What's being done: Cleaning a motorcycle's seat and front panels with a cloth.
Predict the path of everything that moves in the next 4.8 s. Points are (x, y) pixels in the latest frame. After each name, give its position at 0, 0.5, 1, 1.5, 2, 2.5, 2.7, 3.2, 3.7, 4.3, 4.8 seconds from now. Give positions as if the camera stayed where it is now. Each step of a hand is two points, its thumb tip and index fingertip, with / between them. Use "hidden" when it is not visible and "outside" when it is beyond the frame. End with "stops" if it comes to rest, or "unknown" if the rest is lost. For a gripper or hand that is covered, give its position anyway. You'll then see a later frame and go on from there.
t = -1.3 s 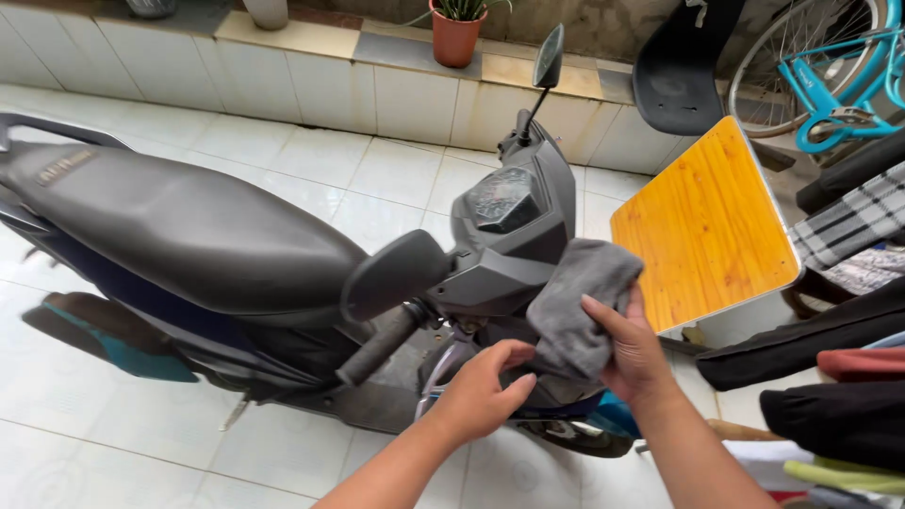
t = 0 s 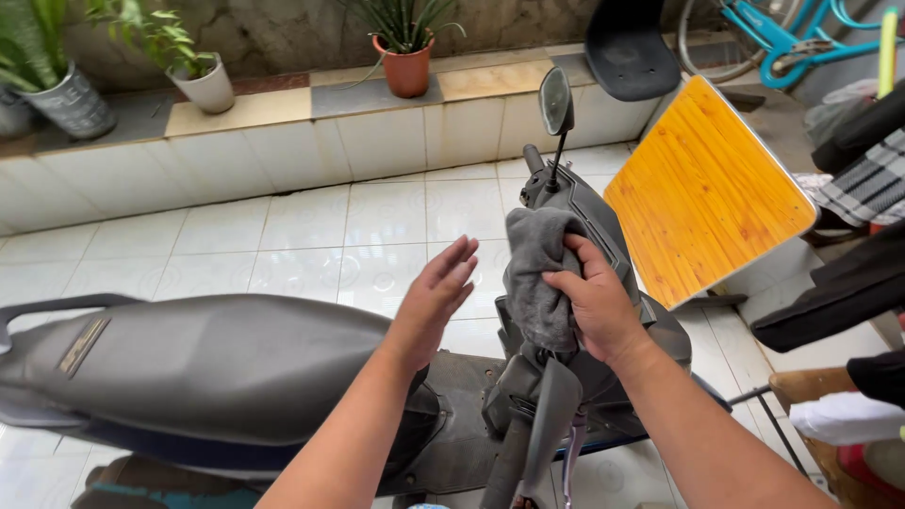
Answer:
gray cloth: (542, 276) (533, 249) (636, 264) (615, 205) (592, 226) (617, 224) (619, 267) (645, 220) (665, 243) (630, 291) (575, 257)
left hand: (459, 265)/(464, 238) (532, 249)/(523, 219) (623, 294)/(648, 254) (611, 222)/(617, 197) (585, 229)/(596, 215) (601, 245)/(615, 225) (610, 291)/(635, 264) (641, 233)/(643, 215) (669, 258)/(677, 242) (632, 337)/(652, 316) (572, 266)/(573, 248)
right hand: (553, 269)/(551, 233) (674, 264)/(685, 247) (681, 285)/(699, 277) (693, 289)/(689, 296) (693, 290)/(691, 293) (691, 286)/(697, 293) (691, 287)/(697, 292) (692, 288)/(697, 292) (705, 293)/(703, 281) stops

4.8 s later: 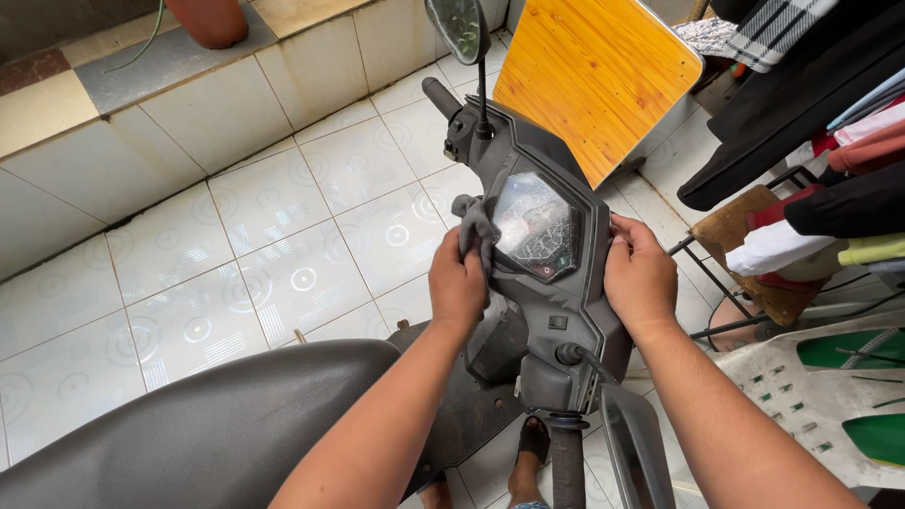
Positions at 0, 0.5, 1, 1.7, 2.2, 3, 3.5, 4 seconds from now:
gray cloth: (477, 233) (468, 237) (460, 246) (486, 264) (577, 289) (564, 379) (602, 274) (588, 324)
left hand: (477, 245)/(471, 223) (467, 224)/(474, 219) (453, 241)/(462, 236) (501, 293)/(487, 263) (568, 327)/(586, 294) (549, 418)/(563, 377) (588, 315)/(618, 279) (554, 356)/(597, 337)

